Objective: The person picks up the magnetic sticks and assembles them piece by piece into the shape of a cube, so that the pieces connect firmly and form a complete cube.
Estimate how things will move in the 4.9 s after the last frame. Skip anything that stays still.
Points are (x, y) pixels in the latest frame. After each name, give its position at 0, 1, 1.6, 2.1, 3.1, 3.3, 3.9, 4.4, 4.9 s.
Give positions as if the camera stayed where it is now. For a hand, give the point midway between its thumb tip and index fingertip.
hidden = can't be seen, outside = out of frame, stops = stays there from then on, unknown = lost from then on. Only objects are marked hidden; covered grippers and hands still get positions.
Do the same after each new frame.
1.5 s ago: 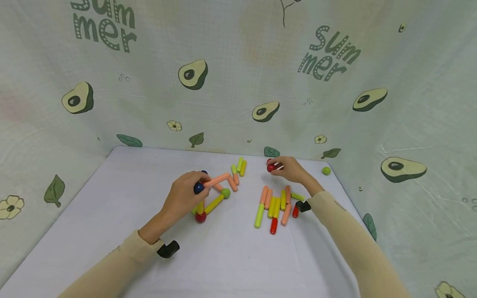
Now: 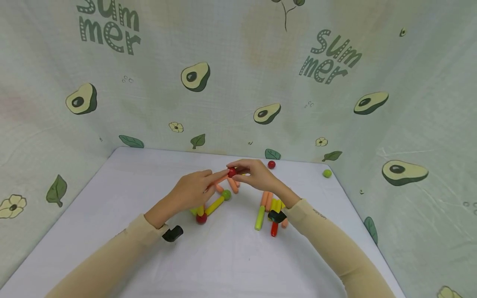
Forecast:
red magnetic ball: (232, 172) (231, 172) (230, 179) (231, 181) (233, 182) (233, 183) (232, 183) stops
long lime magnetic stick: (260, 218) (260, 218) (260, 218) (260, 218) (253, 211) (247, 205) (232, 196) (228, 199) (228, 197)
left hand: (221, 181) (220, 182) (217, 188) (217, 190) (218, 190) (218, 190) (217, 190) (216, 192) (205, 195)
right hand: (230, 175) (226, 199) (224, 214) (245, 211) (253, 216) (247, 212) (232, 202) (227, 201) (227, 202)

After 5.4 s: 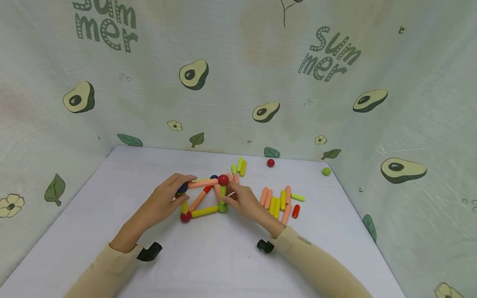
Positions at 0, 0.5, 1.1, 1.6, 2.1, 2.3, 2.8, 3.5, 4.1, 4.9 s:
short lime magnetic stick: (298, 197) (298, 197) (297, 197) (297, 196) (297, 195) (288, 189) (229, 196) (192, 194) stops
right hand: (222, 198) (226, 195) (284, 191) (300, 199) (298, 196) (290, 191) (232, 199) (192, 197) (192, 196) (261, 214)

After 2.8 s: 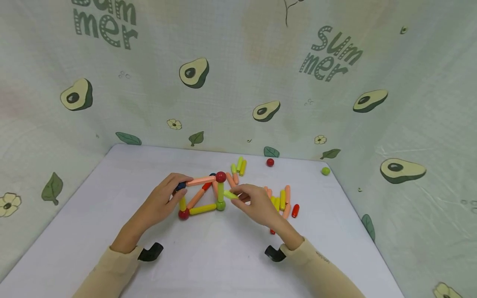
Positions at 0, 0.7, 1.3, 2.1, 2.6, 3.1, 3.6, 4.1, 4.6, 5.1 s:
short lime magnetic stick: (230, 195) (193, 193) stops
pink magnetic stick: (286, 212) (286, 212) (286, 212) (286, 212) (286, 212) (284, 216) (277, 207) (239, 211) (208, 201) (206, 200)
right hand: (232, 199) (192, 197) (193, 196) (262, 214) (287, 217) (285, 219) (276, 213) (239, 215) (208, 207) (204, 203)

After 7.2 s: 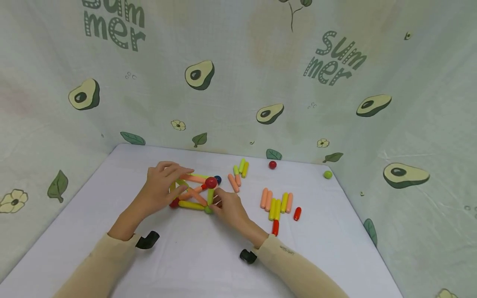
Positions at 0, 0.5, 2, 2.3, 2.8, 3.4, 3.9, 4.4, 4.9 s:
red magnetic ball: (211, 182) (209, 184) (200, 193) (192, 190) (182, 187) stops
long lime magnetic stick: (210, 197) (209, 198) (200, 207) (195, 204) (187, 200) stops
pink magnetic stick: (264, 198) (264, 198) (264, 198) (264, 198) (264, 198) (264, 198) (260, 197) (240, 189) (206, 185)
left hand: (189, 183) (206, 189) (202, 197) (194, 193) (185, 189) (185, 188) (186, 189) stops
right hand: (210, 205) (211, 200) (223, 197) (226, 201) (225, 207) (264, 194) (261, 199) (242, 193) (208, 189)

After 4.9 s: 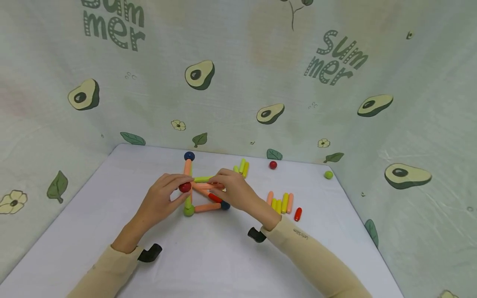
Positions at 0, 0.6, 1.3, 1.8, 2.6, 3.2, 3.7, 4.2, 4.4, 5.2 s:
red magnetic ball: (273, 165) (273, 165) (273, 165) (273, 165) (262, 172) (229, 179) stops
left hand: (189, 190) (195, 189) (196, 187) (197, 187) (197, 187) (197, 187) (212, 187) (217, 185) stops
right hand: (208, 190) (206, 188) (259, 171) (274, 167) (262, 174) (229, 183) (227, 183) (228, 183) (240, 185) (267, 203)

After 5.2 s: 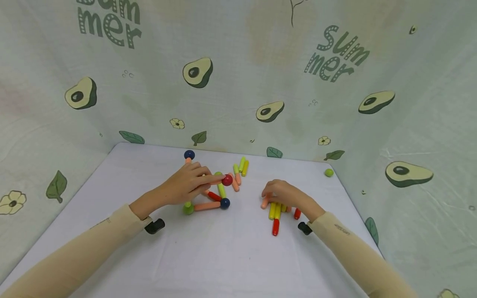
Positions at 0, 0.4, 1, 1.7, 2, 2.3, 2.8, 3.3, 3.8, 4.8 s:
pink magnetic stick: (265, 201) (256, 201) (233, 192) (227, 195) (225, 194) (225, 193) stops
left hand: (217, 184) (216, 184) (217, 184) (217, 184) (217, 185) (214, 183) (202, 186) (189, 189) stops
right hand: (267, 201) (258, 203) (233, 198) (226, 196) (224, 196) (223, 198) (224, 198) (224, 196) (225, 196) (272, 211)

